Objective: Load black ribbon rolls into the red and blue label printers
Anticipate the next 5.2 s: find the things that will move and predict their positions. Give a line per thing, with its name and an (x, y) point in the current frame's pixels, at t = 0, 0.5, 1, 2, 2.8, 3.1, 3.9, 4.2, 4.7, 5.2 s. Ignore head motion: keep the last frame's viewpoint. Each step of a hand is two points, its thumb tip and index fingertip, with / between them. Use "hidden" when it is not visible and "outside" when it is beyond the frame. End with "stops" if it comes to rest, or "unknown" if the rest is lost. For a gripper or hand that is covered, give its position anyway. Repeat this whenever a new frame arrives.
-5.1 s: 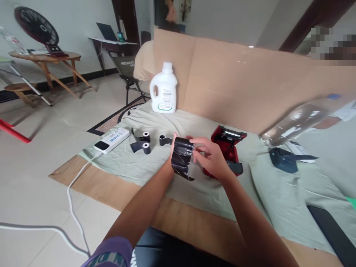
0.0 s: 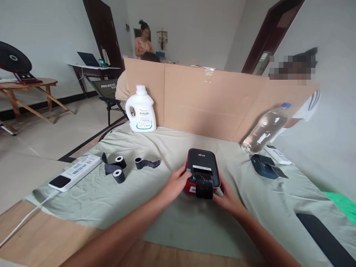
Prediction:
red label printer with black lid: (202, 171) (146, 134) stops
dark blue label printer: (265, 167) (265, 167) (265, 167) (265, 167) (199, 172) stops
wide black ribbon roll: (204, 185) (142, 138) stops
left hand: (190, 172)/(195, 163) (135, 129)/(136, 130) unknown
right hand: (208, 191)/(212, 166) (146, 142)/(151, 126) (148, 144)/(154, 132) (257, 162)/(270, 158) (190, 170)/(201, 160) (201, 163)/(209, 156) (208, 161)/(202, 160) (214, 160)/(209, 158) (211, 162)/(207, 161) (211, 163)/(205, 160)

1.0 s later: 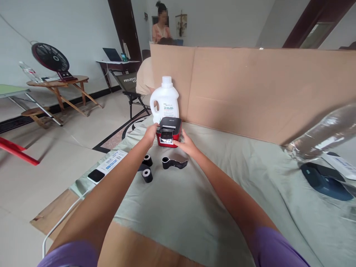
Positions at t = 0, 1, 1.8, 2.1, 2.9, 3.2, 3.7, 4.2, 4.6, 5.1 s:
dark blue label printer: (325, 182) (325, 181) (234, 180) (235, 180) (233, 180) (234, 181) (234, 180) (230, 180) stops
right hand: (173, 142)/(179, 129) (313, 174)/(333, 169) (224, 177)/(235, 165) (239, 170)/(246, 161) (246, 168)/(236, 164) (254, 167)/(245, 163) (249, 169)/(241, 166) (249, 170)/(240, 165) (249, 173)/(241, 164) (248, 174)/(242, 162)

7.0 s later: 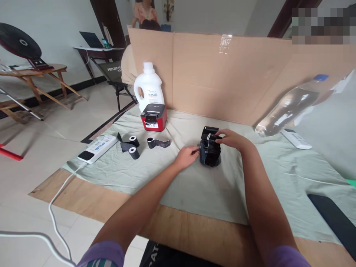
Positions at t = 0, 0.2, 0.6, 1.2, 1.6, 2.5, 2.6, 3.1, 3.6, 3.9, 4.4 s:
black ribbon roll with white core: (212, 145) (217, 134) (156, 139) (145, 150) stops
black ribbon roll with white core: (133, 141) (133, 141) (133, 141) (133, 141) (130, 139) (217, 140) (229, 143) (209, 149) (211, 152) (212, 154) (211, 156)
left hand: (199, 152)/(202, 149) (199, 152)/(202, 149) (198, 153)/(200, 149) (199, 153)/(201, 153) (199, 154)/(201, 153) (199, 151)/(202, 148) (200, 152)/(202, 145) (202, 162)/(200, 162) (205, 161)/(207, 152) (206, 161)/(211, 157) (204, 165)/(212, 160)
right hand: (216, 142)/(214, 138) (215, 131)/(215, 128) (156, 141)/(150, 138) (140, 142)/(136, 135) (132, 141)/(127, 138) (224, 137)/(216, 121) (236, 140)/(222, 124) (213, 144)/(206, 134) (211, 145)/(206, 142) (212, 141)/(207, 141) (218, 135)/(213, 129)

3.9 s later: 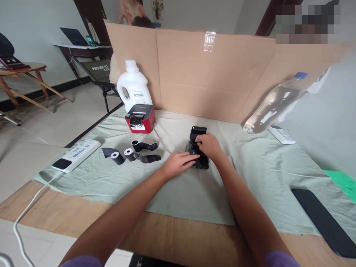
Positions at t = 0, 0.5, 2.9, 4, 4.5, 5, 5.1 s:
red label printer with black lid: (141, 119) (141, 119) (141, 119) (141, 119) (146, 118) (205, 147) (206, 149)
dark blue label printer: (198, 148) (198, 148) (265, 147) stops
wide black ribbon roll: (136, 120) (136, 120) (136, 120) (136, 120) (143, 121) (210, 152) (211, 153)
black ribbon roll with white core: (200, 154) (199, 156) (270, 155) (273, 154) stops
left hand: (193, 161)/(198, 157) (192, 166)/(200, 160) (263, 156)/(258, 140) (129, 113)/(128, 113) (135, 113)/(136, 112) (196, 155)/(191, 139) (197, 157)/(192, 141)
right hand: (200, 141)/(196, 141) (205, 134)/(200, 128) (291, 141)/(275, 140) (180, 134)/(177, 128) unknown

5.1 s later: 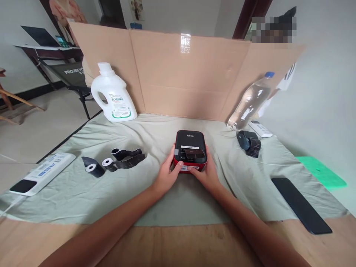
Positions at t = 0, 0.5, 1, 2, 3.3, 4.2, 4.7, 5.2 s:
wide black ribbon roll: (192, 155) (190, 161) (190, 161) (190, 161) (96, 168) (95, 183) stops
black ribbon roll with white core: (108, 164) (108, 164) (108, 164) (108, 164) (108, 164) (109, 165) (143, 141) (189, 144)
left hand: (181, 160)/(175, 144) (178, 162)/(172, 146) (180, 164)/(174, 149) (173, 160)/(176, 155) (171, 158)/(176, 154) (169, 158)/(175, 153) (169, 159)/(176, 152) (179, 172)/(180, 161)
right hand: (188, 168)/(204, 144) (186, 169)/(204, 145) (189, 169)/(206, 145) (197, 169)/(204, 147) (102, 167)/(95, 163) (106, 166)/(104, 169) (141, 146)/(146, 138) (196, 143)/(189, 139)

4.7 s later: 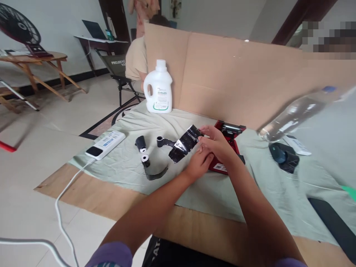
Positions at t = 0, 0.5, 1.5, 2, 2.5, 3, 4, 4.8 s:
red label printer with black lid: (228, 147) (228, 147) (229, 147) (228, 152) (226, 152) (226, 154) (228, 153) (173, 113)
black ribbon roll with white core: (194, 134) (230, 146) (228, 157) (230, 161) (229, 153) (229, 153) (228, 154) (173, 108)
left hand: (212, 155)/(218, 151) (220, 169)/(226, 159) (225, 165)/(230, 167) (224, 165)/(228, 166) (218, 160)/(217, 149) (216, 160)/(217, 148) (216, 159)/(214, 144) (163, 114)/(164, 112)
right hand: (197, 138)/(199, 132) (239, 146)/(231, 141) (244, 129)/(243, 131) (241, 151)/(240, 140) (239, 152)/(238, 139) (242, 151)/(235, 141) unknown

